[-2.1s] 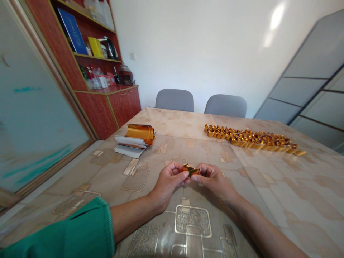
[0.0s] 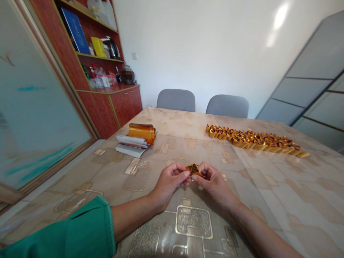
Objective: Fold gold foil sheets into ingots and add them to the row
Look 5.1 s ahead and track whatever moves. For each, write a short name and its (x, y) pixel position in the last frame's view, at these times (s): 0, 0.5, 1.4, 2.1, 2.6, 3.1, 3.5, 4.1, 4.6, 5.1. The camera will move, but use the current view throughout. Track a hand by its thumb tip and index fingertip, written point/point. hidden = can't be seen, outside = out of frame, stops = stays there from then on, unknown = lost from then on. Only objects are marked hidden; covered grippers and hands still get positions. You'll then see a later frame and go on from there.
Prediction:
gold foil ingot: (193, 170) (193, 170) (196, 177) (194, 171) (194, 171) (194, 170) (194, 171) (193, 170) (195, 169) (197, 171)
left hand: (192, 172)/(186, 173) (191, 171)/(186, 171) (197, 179)/(191, 177) (191, 173)/(187, 173) (190, 172)/(187, 172) (190, 172)/(187, 173) (190, 172)/(187, 172) (191, 171)/(187, 172) (191, 171)/(187, 172) (189, 174)/(188, 175)

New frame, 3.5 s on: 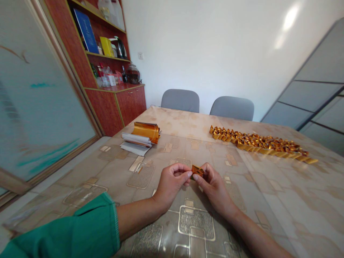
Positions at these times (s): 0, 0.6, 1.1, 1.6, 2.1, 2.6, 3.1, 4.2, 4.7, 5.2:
gold foil ingot: (198, 171) (198, 171) (199, 170) (201, 172) (200, 174) (198, 179) (200, 180) (201, 183) (200, 194) (202, 188)
left hand: (194, 172)/(191, 172) (195, 172)/(191, 172) (195, 172)/(191, 173) (194, 174)/(192, 176) (197, 172)/(193, 172) (197, 176)/(192, 176) (199, 179)/(195, 178) (200, 179)/(196, 181) (201, 186)/(202, 189) (196, 184)/(195, 181)
right hand: (195, 173)/(200, 178) (195, 173)/(201, 179) (195, 173)/(201, 178) (197, 176)/(201, 178) (207, 167)/(196, 172) (199, 175)/(195, 175) (201, 173)/(200, 177) (204, 171)/(201, 178) (207, 190)/(202, 190) (206, 186)/(202, 186)

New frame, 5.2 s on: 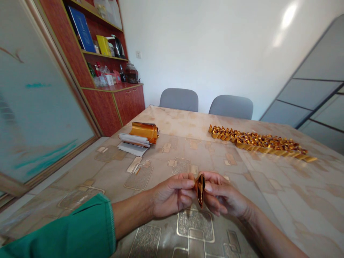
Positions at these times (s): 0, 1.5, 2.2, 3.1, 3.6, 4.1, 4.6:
gold foil ingot: (200, 189) (194, 185) (192, 187) (196, 173) (195, 181) (195, 186) (196, 189)
left hand: (194, 185)/(194, 181) (197, 177)/(194, 175) (198, 185)/(198, 178) (192, 175)/(195, 163) (198, 181)/(200, 177) (195, 187)/(199, 181) (196, 188)/(199, 182)
right hand: (205, 187)/(201, 187) (200, 180)/(197, 184) (202, 173)/(201, 184) (205, 176)/(201, 176) (198, 184)/(192, 183) (195, 188)/(190, 186) (195, 189)/(192, 189)

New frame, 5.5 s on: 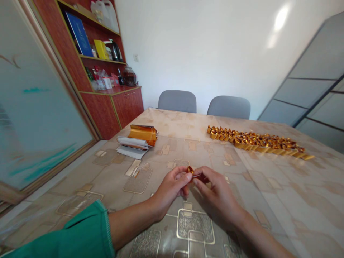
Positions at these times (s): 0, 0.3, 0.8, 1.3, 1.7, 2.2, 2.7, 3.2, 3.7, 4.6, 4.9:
gold foil ingot: (192, 173) (215, 158) (234, 145) (234, 143) (233, 143) (235, 142) (233, 142) (234, 142) (234, 144) (199, 167) (197, 170)
left hand: (192, 174)/(190, 174) (191, 179)/(190, 173) (191, 185)/(193, 178) (191, 185)/(192, 177) (191, 184)/(193, 179) (191, 184)/(193, 180) (191, 184)/(193, 180) (192, 184)/(193, 180) (192, 184)/(194, 181) (195, 175)/(192, 173) (193, 172)/(189, 165)
right hand: (194, 180)/(190, 181) (217, 162)/(215, 162) (233, 147)/(234, 147) (232, 144)/(234, 144) (233, 145)/(234, 146) (233, 144)/(235, 143) (234, 142)/(235, 144) (235, 144)/(237, 146) (235, 147)/(238, 147) (211, 181)/(205, 183) (208, 186)/(202, 186)

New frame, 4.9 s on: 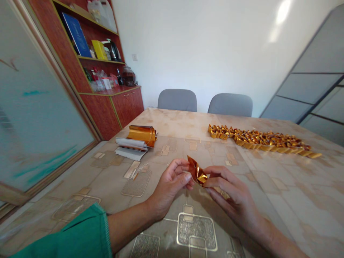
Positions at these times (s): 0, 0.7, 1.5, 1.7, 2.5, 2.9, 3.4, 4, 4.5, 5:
gold foil ingot: (197, 172) (197, 177) (201, 178) (200, 176) (196, 174) (193, 174) (198, 178) (198, 178) (201, 179) (203, 182)
left hand: (193, 174)/(189, 166) (195, 179)/(197, 173) (199, 186)/(202, 176) (199, 182)/(202, 179) (198, 182)/(197, 175) (195, 178)/(190, 170) (199, 184)/(197, 172) (202, 186)/(199, 177) (199, 184)/(198, 172) (199, 185)/(194, 176)
right hand: (210, 189)/(203, 189) (211, 189)/(208, 177) (206, 184)/(206, 186) (205, 186)/(204, 185) (201, 185)/(200, 191) (196, 188)/(195, 193) (200, 182)/(205, 187) (200, 181)/(202, 185) (197, 187)/(200, 173) (196, 189)/(198, 175)

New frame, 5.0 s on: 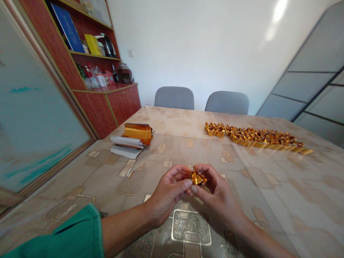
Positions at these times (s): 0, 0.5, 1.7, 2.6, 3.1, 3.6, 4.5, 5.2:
gold foil ingot: (198, 178) (198, 180) (194, 176) (194, 178) (195, 175) (196, 177) (230, 149) (231, 137)
left hand: (194, 182)/(190, 173) (195, 187)/(196, 175) (191, 177)/(190, 176) (189, 179)/(188, 176) (189, 174)/(189, 171) (194, 178)/(192, 171) (188, 175)/(188, 169) (187, 174)/(188, 169)
right hand: (190, 186)/(193, 173) (195, 187)/(194, 177) (195, 185)/(195, 181) (194, 187)/(194, 180) (196, 184)/(193, 183) (195, 185)/(196, 179) (230, 151)/(230, 152) (231, 138)/(231, 138)

